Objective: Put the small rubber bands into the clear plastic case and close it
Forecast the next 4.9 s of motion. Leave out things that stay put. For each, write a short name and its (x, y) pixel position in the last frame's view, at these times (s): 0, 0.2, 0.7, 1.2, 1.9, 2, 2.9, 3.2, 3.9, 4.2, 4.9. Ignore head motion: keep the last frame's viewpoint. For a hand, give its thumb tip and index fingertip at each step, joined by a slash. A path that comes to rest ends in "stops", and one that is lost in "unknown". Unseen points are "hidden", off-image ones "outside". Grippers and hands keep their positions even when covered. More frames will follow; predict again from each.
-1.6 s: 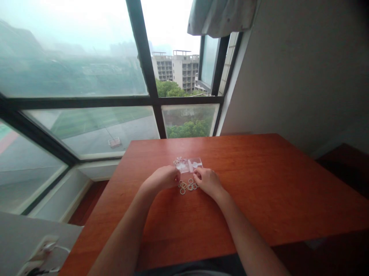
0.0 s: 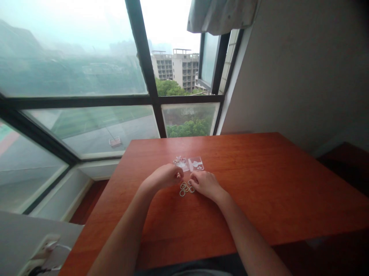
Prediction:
left hand: (178, 178)/(181, 181) (178, 176)/(180, 178) (181, 172)/(180, 175) (184, 169)/(185, 172) (174, 161)/(174, 162) (174, 162)/(174, 162) (177, 165)/(177, 164) (178, 164)/(176, 165) (187, 173)/(188, 176) (184, 172)/(186, 174) (176, 164)/(177, 166)
right hand: (192, 180)/(192, 181) (192, 178)/(192, 178) (192, 174)/(192, 173) (193, 172)/(193, 170) (198, 173)/(197, 175) (198, 174)/(197, 175) (196, 177)/(195, 177) (195, 173)/(195, 174) (193, 173)/(193, 173) (193, 173)/(193, 173) (194, 179)/(193, 179)

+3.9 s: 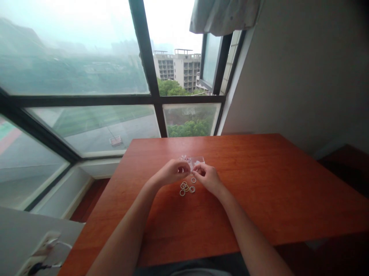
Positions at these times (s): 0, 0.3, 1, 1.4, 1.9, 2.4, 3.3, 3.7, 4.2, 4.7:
white rubber band: (194, 180) (194, 180) (193, 180) (193, 179) (192, 170) (192, 169) hidden hidden hidden hidden
left hand: (187, 173)/(189, 176) (185, 171)/(186, 173) (177, 164)/(177, 166) (178, 164)/(179, 164) (191, 171)/(192, 171) (190, 171)/(191, 173) (178, 163)/(177, 165) stops
right hand: (193, 173)/(194, 173) (193, 173)/(194, 173) (194, 179)/(193, 178) (194, 179)/(194, 179) (195, 170)/(195, 169) (194, 170)/(194, 169) (194, 172)/(193, 168) (194, 173)/(192, 169) (194, 173)/(192, 169) (195, 187)/(191, 185)

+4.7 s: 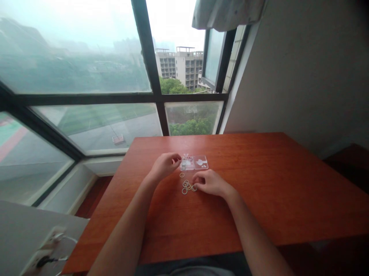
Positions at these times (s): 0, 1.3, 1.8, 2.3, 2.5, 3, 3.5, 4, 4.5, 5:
white rubber band: (194, 187) (195, 170) hidden hidden hidden hidden hidden hidden hidden hidden
pale green rubber band: (186, 184) (186, 184) (186, 184) (186, 184) (186, 184) (187, 180) (193, 170) (193, 170) (185, 165) hidden
left hand: (180, 162)/(181, 162) (190, 170)/(191, 171) (181, 161)/(182, 161) (179, 161)/(180, 161) (180, 161)/(180, 162) (183, 164)/(185, 164) (190, 171)/(192, 172) (190, 171)/(191, 172) (184, 167)/(185, 168) (178, 161)/(180, 160)
right hand: (197, 185)/(193, 184) (197, 172)/(197, 171) (197, 172)/(197, 172) (196, 174)/(195, 173) (189, 182)/(188, 179) (190, 180)/(190, 182) (195, 171)/(194, 173) (195, 171)/(195, 174) (195, 171)/(195, 172) (187, 190)/(184, 189)

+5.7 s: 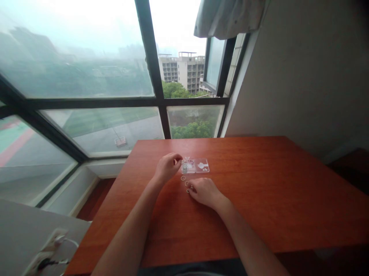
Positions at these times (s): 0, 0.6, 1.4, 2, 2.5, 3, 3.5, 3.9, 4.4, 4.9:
pale green rubber band: (188, 190) (193, 179) (195, 173) (188, 167) hidden hidden hidden hidden hidden hidden
left hand: (179, 162)/(182, 162) (185, 165)/(186, 165) (193, 174)/(194, 176) (187, 168)/(188, 170) (182, 166)/(182, 166) (182, 168)/(182, 171) stops
right hand: (190, 190)/(189, 188) (195, 178)/(195, 178) (197, 174)/(197, 173) (198, 174)/(197, 173) (198, 175)/(197, 175) (196, 183)/(194, 182) (193, 184)/(194, 186) (195, 184)/(193, 183) (195, 186)/(193, 186) (192, 187)/(192, 187)

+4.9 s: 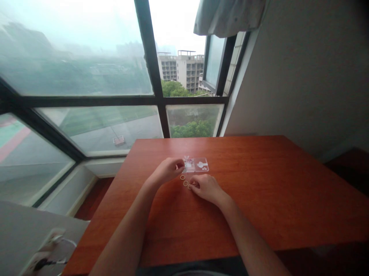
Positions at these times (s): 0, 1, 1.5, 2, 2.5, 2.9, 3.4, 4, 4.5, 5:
yellow rubber band: hidden (193, 183) (194, 182) (195, 171) (188, 164) hidden hidden hidden hidden hidden
yellow rubber band: (196, 188) (196, 188) (196, 188) (196, 188) (196, 188) (196, 189) (197, 169) (193, 167) hidden hidden
yellow rubber band: (183, 177) (183, 177) (183, 177) (183, 177) (183, 177) (183, 177) hidden hidden (183, 178) (193, 178)
left hand: (183, 169)/(182, 172) (187, 165)/(189, 165) (188, 165)/(189, 166) (192, 172)/(193, 173) (187, 165)/(189, 166) (183, 162)/(184, 162) (193, 171)/(194, 171) (191, 169)/(193, 169) (182, 162)/(184, 162) (180, 166)/(181, 168)
right hand: (192, 186)/(191, 186) (194, 179)/(195, 180) (195, 180)/(196, 181) (198, 172)/(197, 172) (195, 184)/(194, 185) (198, 188)/(196, 188) (198, 173)/(198, 173) (197, 173)/(195, 172) (189, 184)/(183, 179) (195, 180)/(195, 181)

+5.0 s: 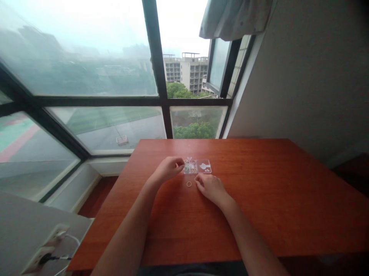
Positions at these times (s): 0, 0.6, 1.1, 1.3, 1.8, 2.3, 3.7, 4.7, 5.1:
yellow rubber band: (195, 179) (197, 181) (197, 175) (198, 174) (189, 165) hidden hidden hidden hidden
yellow rubber band: (189, 184) (189, 184) (189, 184) (189, 184) (189, 184) (191, 186) (193, 164) hidden hidden
left hand: (183, 167)/(184, 168) (187, 177)/(189, 180) (193, 176)/(192, 179) (194, 175)/(193, 178) (187, 166)/(188, 167) (188, 168)/(190, 167) (191, 166)/(191, 166) (186, 174)/(185, 160) (195, 178)/(193, 163)
right hand: (198, 181)/(197, 182) (198, 180)/(199, 181) (199, 175)/(199, 174) (199, 175)/(199, 174) (193, 182)/(191, 176) (193, 187)/(192, 186) (200, 174)/(200, 173) (206, 169)/(209, 161) (203, 172)/(200, 163)

